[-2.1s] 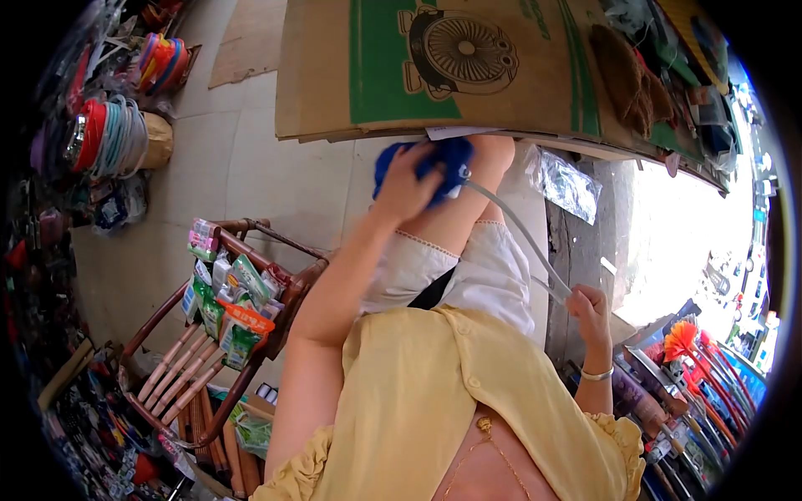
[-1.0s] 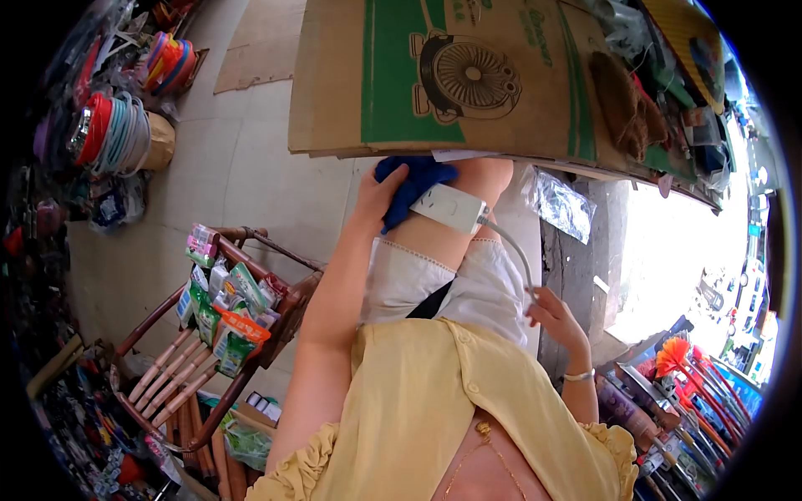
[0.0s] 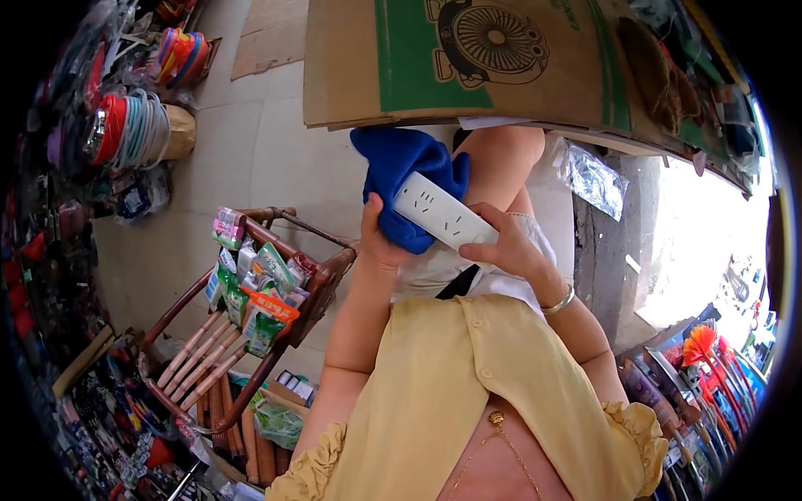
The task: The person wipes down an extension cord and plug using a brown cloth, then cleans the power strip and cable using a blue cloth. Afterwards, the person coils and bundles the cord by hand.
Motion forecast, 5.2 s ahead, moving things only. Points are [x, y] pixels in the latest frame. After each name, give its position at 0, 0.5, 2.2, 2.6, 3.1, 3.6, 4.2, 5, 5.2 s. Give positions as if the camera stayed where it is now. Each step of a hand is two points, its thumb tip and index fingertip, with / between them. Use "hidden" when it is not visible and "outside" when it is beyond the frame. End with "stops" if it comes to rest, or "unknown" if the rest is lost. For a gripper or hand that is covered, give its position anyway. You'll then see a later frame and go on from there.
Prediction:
blue cloth: [403, 169] [395, 173] [349, 207] [379, 200] [381, 197] [357, 230] [378, 192] [350, 179] [376, 185]
white power strip with grey cord: [444, 214] [441, 221] [439, 227] [435, 231] [421, 248] [427, 203] [423, 214] [419, 214] [427, 227]
left hand: [369, 196]/[408, 169] [385, 176]/[394, 168] [375, 215]/[352, 184] [385, 219]/[384, 192] [341, 205]/[383, 166] [338, 213]/[357, 185] [374, 178]/[378, 171] [342, 188]/[343, 172] [386, 192]/[365, 169]
right hand: [462, 253]/[464, 217] [456, 258]/[466, 220] [466, 266]/[467, 225] [458, 270]/[465, 224] [461, 284]/[450, 237] [454, 252]/[470, 204] [447, 260]/[452, 214] [454, 257]/[452, 216] [455, 258]/[446, 227]

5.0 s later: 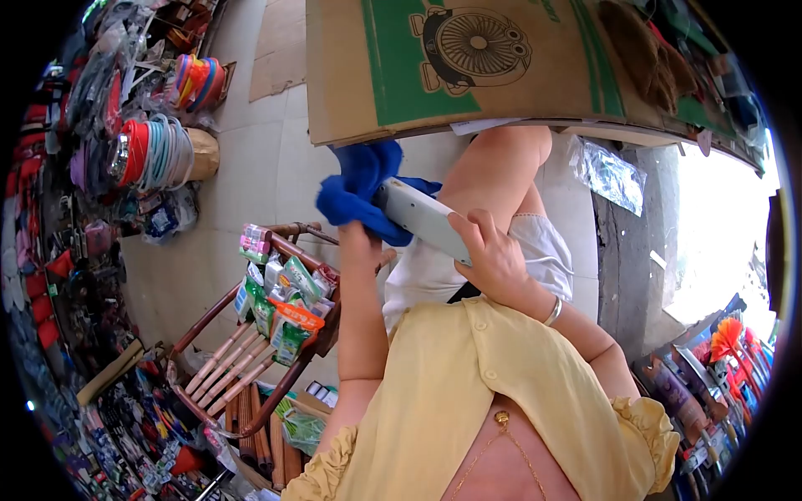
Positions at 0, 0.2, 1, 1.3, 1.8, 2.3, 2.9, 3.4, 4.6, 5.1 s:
blue cloth: [361, 190] [385, 194] [360, 199] [362, 221] [378, 201] [390, 207] [389, 233] [384, 224] [377, 239] [378, 236]
white power strip with grey cord: [426, 219] [435, 231] [418, 227] [416, 227] [418, 228] stops
left hand: [353, 199]/[355, 184] [394, 201]/[375, 181] [323, 213]/[359, 182] [365, 215]/[363, 200] [382, 228]/[359, 202] [382, 219]/[378, 198] [364, 217]/[374, 203] [380, 232]/[375, 208] [382, 231]/[362, 219] [355, 228]/[353, 216]
right hand: [463, 258]/[456, 219] [465, 260]/[451, 229] [457, 262]/[446, 221] [459, 260]/[444, 219] [458, 263]/[443, 222] [457, 263]/[443, 224] [458, 263]/[442, 227] [461, 267]/[445, 229] stops

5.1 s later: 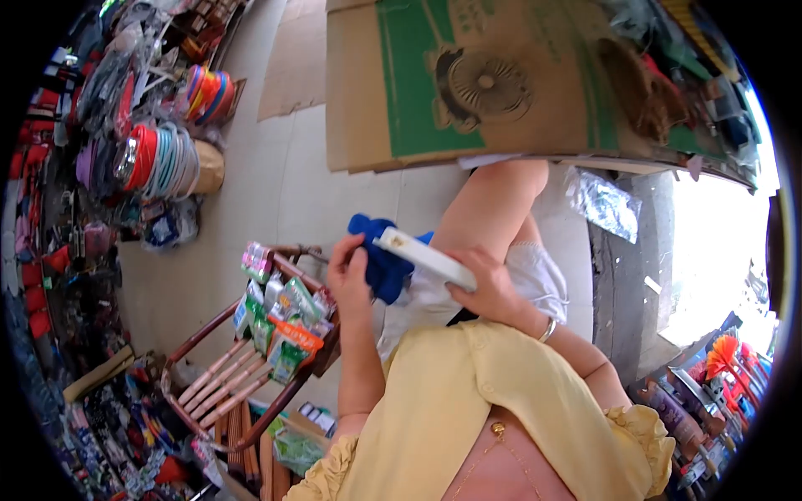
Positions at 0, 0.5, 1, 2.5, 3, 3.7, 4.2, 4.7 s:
blue cloth: [383, 261] [380, 256] [402, 237] [391, 251] [392, 247] [386, 235] [382, 237] [394, 242]
white power strip with grey cord: [426, 258] [421, 216] [412, 210] stops
left hand: [362, 252]/[361, 241] [366, 255]/[367, 255] [411, 265]/[408, 259] [373, 237]/[373, 234] [382, 237]/[381, 237] [392, 242]/[387, 243] [392, 249]/[384, 244] [391, 242]/[388, 243]
right hand: [456, 286]/[452, 254] [424, 238]/[426, 212] [421, 270]/[424, 260] [413, 252]/[419, 260] [413, 239]/[422, 248] [396, 255]/[401, 244] [397, 255]/[405, 243] [393, 266]/[403, 263]

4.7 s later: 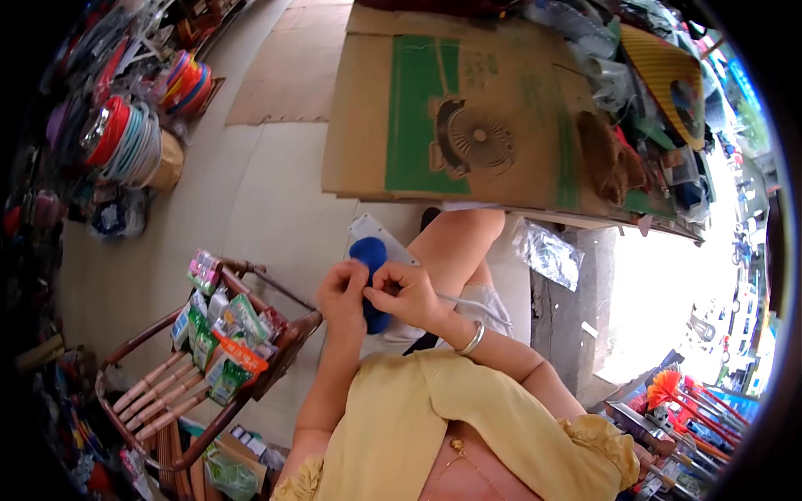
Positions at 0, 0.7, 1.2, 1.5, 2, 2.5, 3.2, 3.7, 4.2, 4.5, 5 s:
blue cloth: [370, 271] [366, 281] [296, 283] [336, 270] [292, 209] [329, 82] hidden hidden hidden hidden hidden
white power strip with grey cord: [382, 242] [382, 242] [382, 242] [382, 242] [382, 242] [382, 242] [382, 242] [401, 237] [337, 260] [269, 265] [368, 286]
left hand: [366, 270]/[364, 270] [344, 259]/[349, 258] [245, 261]/[252, 264] [320, 273]/[303, 254] [259, 203]/[255, 197] [350, 79]/[380, 74] [342, 195]/[339, 192] [432, 293]/[445, 264] [229, 243]/[208, 226] [172, 272]/[155, 257] [365, 308]/[365, 280]
right hand: [368, 293]/[377, 291] [403, 249]/[409, 269] [421, 270]/[406, 262] [338, 280]/[338, 268] [412, 240]/[410, 226] [457, 242]/[456, 239] [450, 278]/[454, 268] [438, 290]/[440, 278] [491, 282]/[488, 272] [534, 246]/[527, 259] [589, 256]/[555, 220]

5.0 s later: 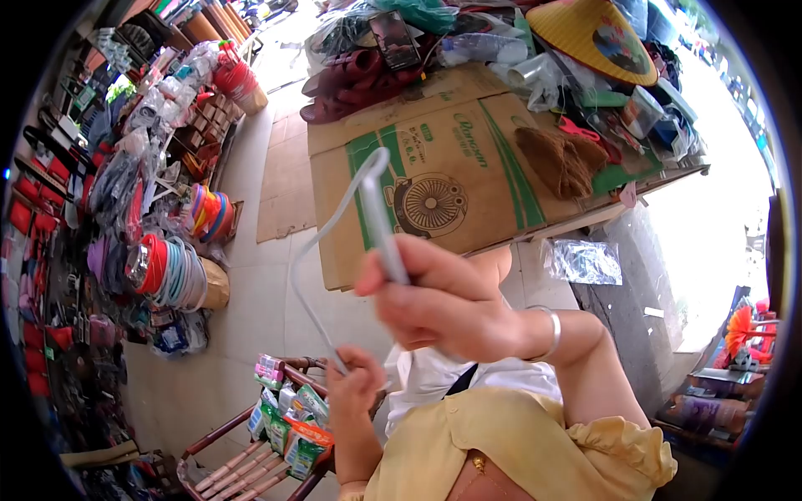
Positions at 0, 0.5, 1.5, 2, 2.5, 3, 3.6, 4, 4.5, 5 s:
white power strip with grey cord: [328, 344] [402, 344] [340, 394] [507, 389] [503, 369] [502, 347] [496, 310] [487, 310] [484, 335] [469, 342]
left hand: [360, 364]/[360, 345] [439, 375]/[448, 364] [302, 385]/[329, 360] [480, 354]/[504, 344] [441, 358]/[444, 342] [312, 394]/[337, 367] [294, 345]/[324, 333] [397, 336]/[384, 280] [390, 328]/[389, 315] [418, 337]/[397, 304]
right hand: [393, 297]/[362, 286] [370, 283]/[349, 264] [599, 205]/[587, 237] [681, 135]/[663, 183] [530, 127]/[507, 174] [429, 281]/[400, 304] [390, 370]/[367, 322] [404, 343]/[397, 318] [457, 263]/[453, 248] [428, 323]/[405, 302]

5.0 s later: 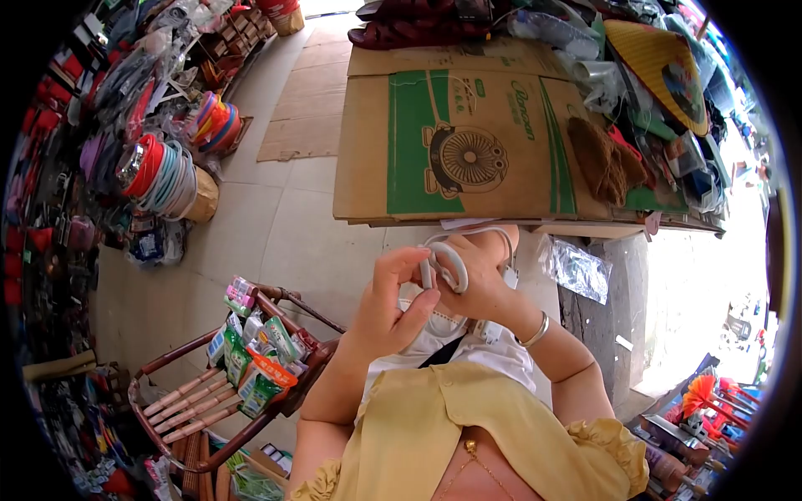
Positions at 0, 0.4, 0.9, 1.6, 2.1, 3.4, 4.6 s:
white power strip with grey cord: [491, 313] [502, 292] [482, 315] [491, 291] [500, 290] [425, 312] [491, 291]
left hand: [435, 294]/[426, 251] [451, 269]/[431, 236] [401, 284]/[383, 262] [392, 303]/[385, 274] [413, 348]/[405, 295] [374, 284]/[429, 262] [418, 326]/[419, 290]
right hand: [440, 281]/[424, 252] [441, 328]/[417, 306] [478, 247]/[470, 235] [427, 302]/[434, 253] [414, 358]/[393, 279] [415, 308]/[403, 319] [416, 267]/[408, 249]

